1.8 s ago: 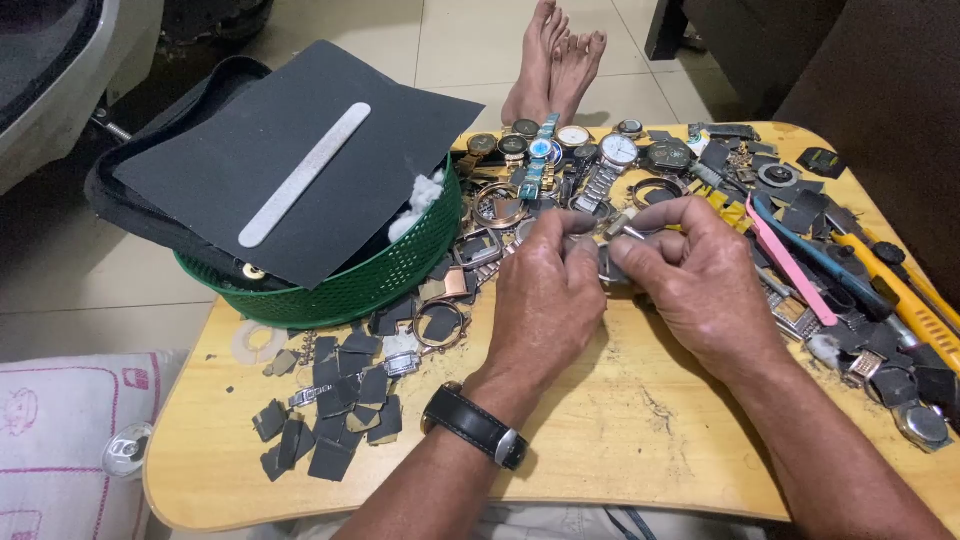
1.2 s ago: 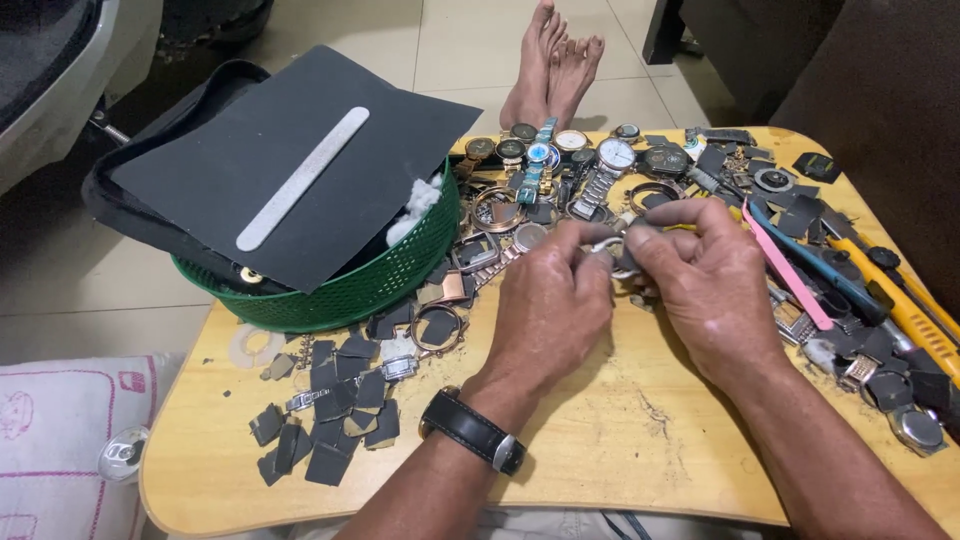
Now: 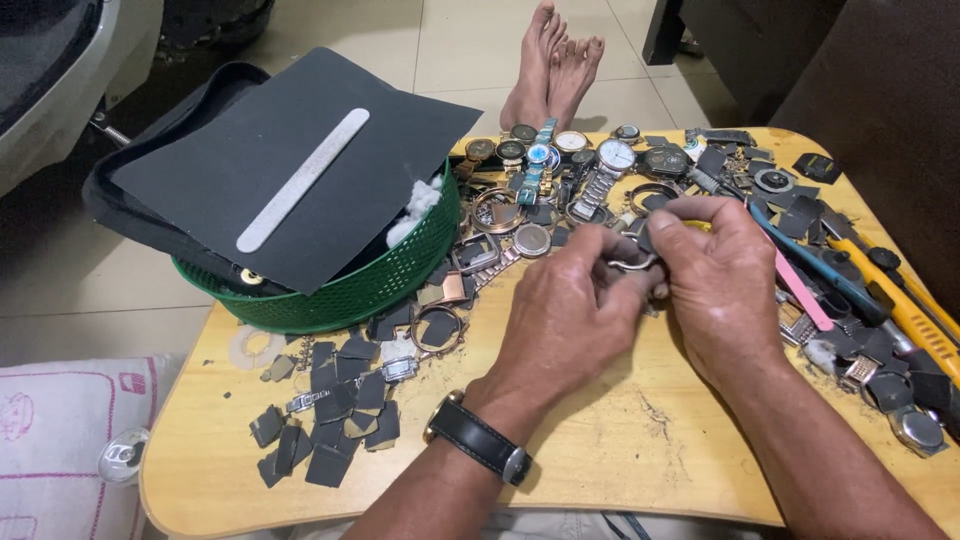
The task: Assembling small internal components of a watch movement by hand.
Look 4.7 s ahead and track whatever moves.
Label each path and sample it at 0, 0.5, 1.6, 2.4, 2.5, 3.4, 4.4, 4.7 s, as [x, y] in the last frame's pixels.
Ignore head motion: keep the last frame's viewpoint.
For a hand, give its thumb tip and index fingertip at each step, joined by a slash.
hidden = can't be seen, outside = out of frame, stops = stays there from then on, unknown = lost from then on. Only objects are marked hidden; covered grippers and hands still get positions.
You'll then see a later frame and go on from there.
silver metal watch case: [633, 261] [613, 257] [614, 261] [616, 270] [625, 272] [640, 271] [636, 257] [639, 260]
small folded dark sandpaper piece: [646, 240] [621, 258] [624, 262] [627, 271] [626, 269] hidden hidden hidden
left hand: [642, 284]/[638, 268] [596, 245]/[602, 247] [596, 255]/[600, 256] [593, 253]/[592, 215] [603, 261]/[600, 212] [613, 273]/[612, 219] [604, 266]/[587, 213] [616, 271]/[606, 214]
right hand: [659, 229]/[668, 205] [636, 240]/[627, 220] [633, 246]/[628, 234] [636, 258]/[634, 228] [637, 247]/[638, 229] [636, 242]/[637, 228] [655, 242]/[645, 216] [654, 237]/[645, 227]

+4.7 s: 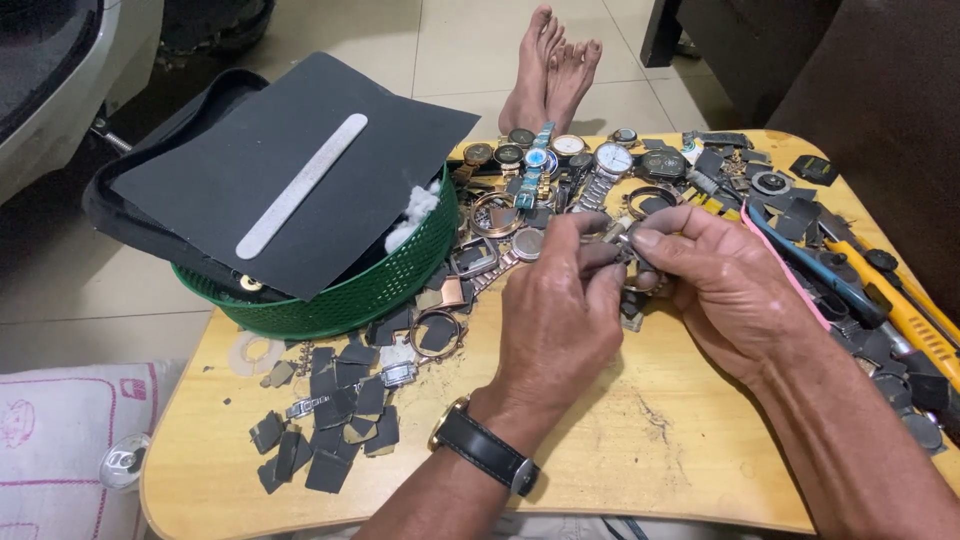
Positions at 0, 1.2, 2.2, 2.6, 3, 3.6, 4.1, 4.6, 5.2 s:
silver metal watch case: [636, 262] [640, 264] [642, 273] [640, 269] [631, 263] [605, 252] [598, 256] stops
left hand: [613, 274]/[603, 217] [603, 270]/[587, 214] [614, 279]/[614, 223] [614, 273]/[603, 217] [597, 270]/[589, 219] [592, 269]/[596, 234] [587, 259]/[588, 252] [595, 257]/[600, 254] [586, 252]/[589, 249]
right hand: [651, 239]/[642, 229] [653, 238]/[637, 222] [636, 238]/[632, 228] [646, 231]/[633, 223] [648, 242]/[631, 224] [633, 249]/[631, 224] [628, 248]/[628, 236] [633, 249]/[628, 225] [631, 242]/[628, 245]

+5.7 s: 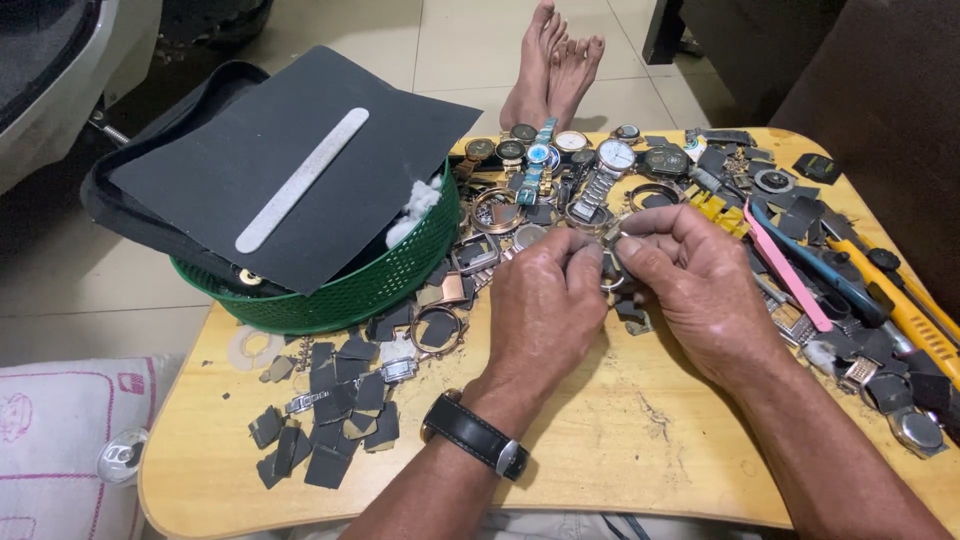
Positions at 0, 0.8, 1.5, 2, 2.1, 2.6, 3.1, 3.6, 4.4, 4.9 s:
silver metal watch case: [607, 266] [613, 266] [602, 268] [612, 269] [611, 270] [590, 257] [592, 262] [592, 263] [603, 266] [602, 268]
small folded dark sandpaper piece: [621, 258] [642, 244] [616, 267] hidden hidden hidden hidden hidden hidden hidden
left hand: [591, 255]/[600, 264] [592, 254]/[602, 252] [586, 251]/[592, 257] [597, 254]/[599, 258] [596, 254]/[598, 255] [569, 246]/[575, 243] [570, 249]/[578, 252] [573, 247]/[582, 255] [584, 253]/[592, 254] [583, 252]/[590, 259]
right hand: [627, 252]/[625, 229] [653, 226]/[644, 219] [621, 259]/[610, 256] [622, 253]/[614, 251] [625, 252]/[618, 252] [617, 260]/[613, 247] [618, 263]/[617, 251] [616, 260]/[614, 255] [617, 255]/[614, 251] [619, 252]/[619, 249]

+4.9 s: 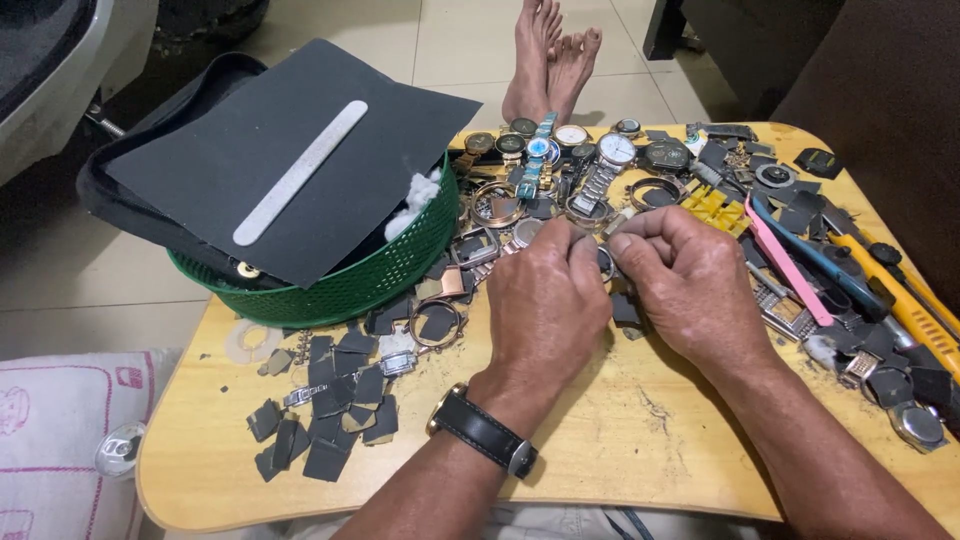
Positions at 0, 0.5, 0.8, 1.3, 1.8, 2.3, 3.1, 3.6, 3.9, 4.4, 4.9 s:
silver metal watch case: [602, 262] [594, 260] [597, 261] [586, 252] [588, 253] [595, 256] [608, 255] [590, 243] [588, 247] [590, 253] [599, 257]
left hand: [582, 246]/[590, 253] [573, 241]/[580, 246] [574, 247]/[582, 252] [564, 242]/[572, 247] [566, 240]/[574, 246] [573, 245]/[579, 248] [591, 248]/[599, 253] [567, 232]/[569, 231] [568, 234]/[572, 234] [571, 240]/[577, 243] [576, 240]/[586, 247]

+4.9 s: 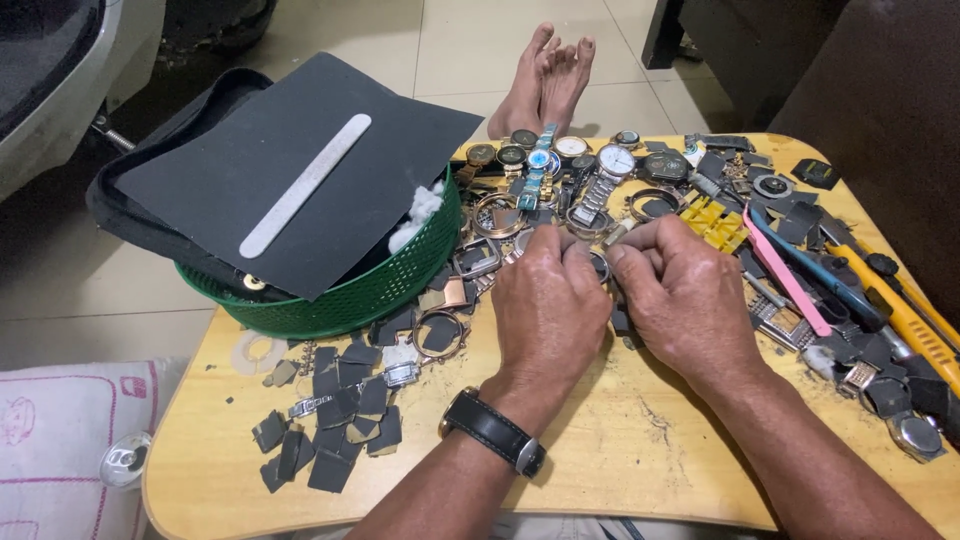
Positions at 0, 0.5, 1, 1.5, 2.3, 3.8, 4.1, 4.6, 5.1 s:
silver metal watch case: [597, 267] [595, 266] [595, 266] [595, 266] [589, 262] [602, 255] [616, 261] [601, 251] [611, 255]
left hand: [574, 250]/[584, 257] [573, 253]/[584, 254] [570, 251]/[580, 255] [571, 252]/[582, 254] [564, 248]/[574, 248] [579, 246]/[590, 249] [590, 249]/[604, 255] [575, 246]/[588, 252] [580, 247]/[600, 254]
right hand: [626, 255]/[620, 252] [617, 246]/[615, 240] [619, 257]/[617, 251] [619, 255]/[614, 247] [616, 254]/[611, 245] [617, 246]/[626, 222] [628, 225]/[639, 215] [622, 233]/[635, 225] [628, 236]/[645, 230]

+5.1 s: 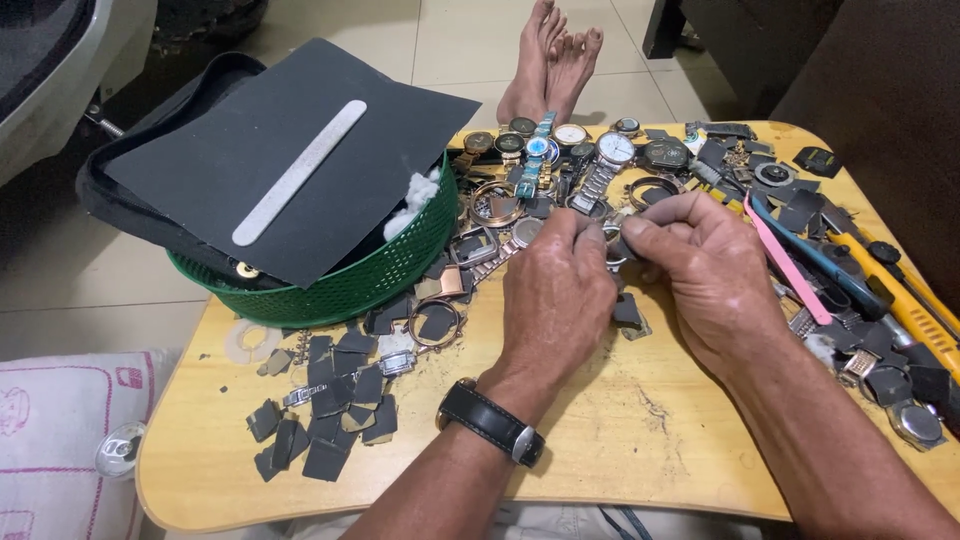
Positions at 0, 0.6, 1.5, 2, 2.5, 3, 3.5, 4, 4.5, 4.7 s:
silver metal watch case: [614, 245] [604, 253] [619, 248] [613, 244] [609, 234] [612, 244] [590, 232] [585, 229] [597, 238] [602, 244]
small folded dark sandpaper piece: hidden hidden [630, 230] [628, 232] [649, 221] [628, 233] [610, 240] stops
left hand: [582, 236]/[602, 243] [575, 233]/[591, 241] [588, 240]/[605, 240] [584, 237]/[607, 241] [594, 239]/[603, 237] [596, 240]/[609, 245] [576, 232]/[580, 228] [573, 234]/[576, 212] [583, 243]/[597, 218] [579, 246]/[601, 226]
right hand: [631, 225]/[648, 219] [617, 236]/[631, 226] [630, 215]/[643, 212] [635, 224]/[639, 209] [664, 209]/[656, 194] [640, 224]/[628, 214] [617, 247]/[612, 210] [630, 233]/[626, 210] [624, 230]/[615, 220] [620, 239]/[609, 216]

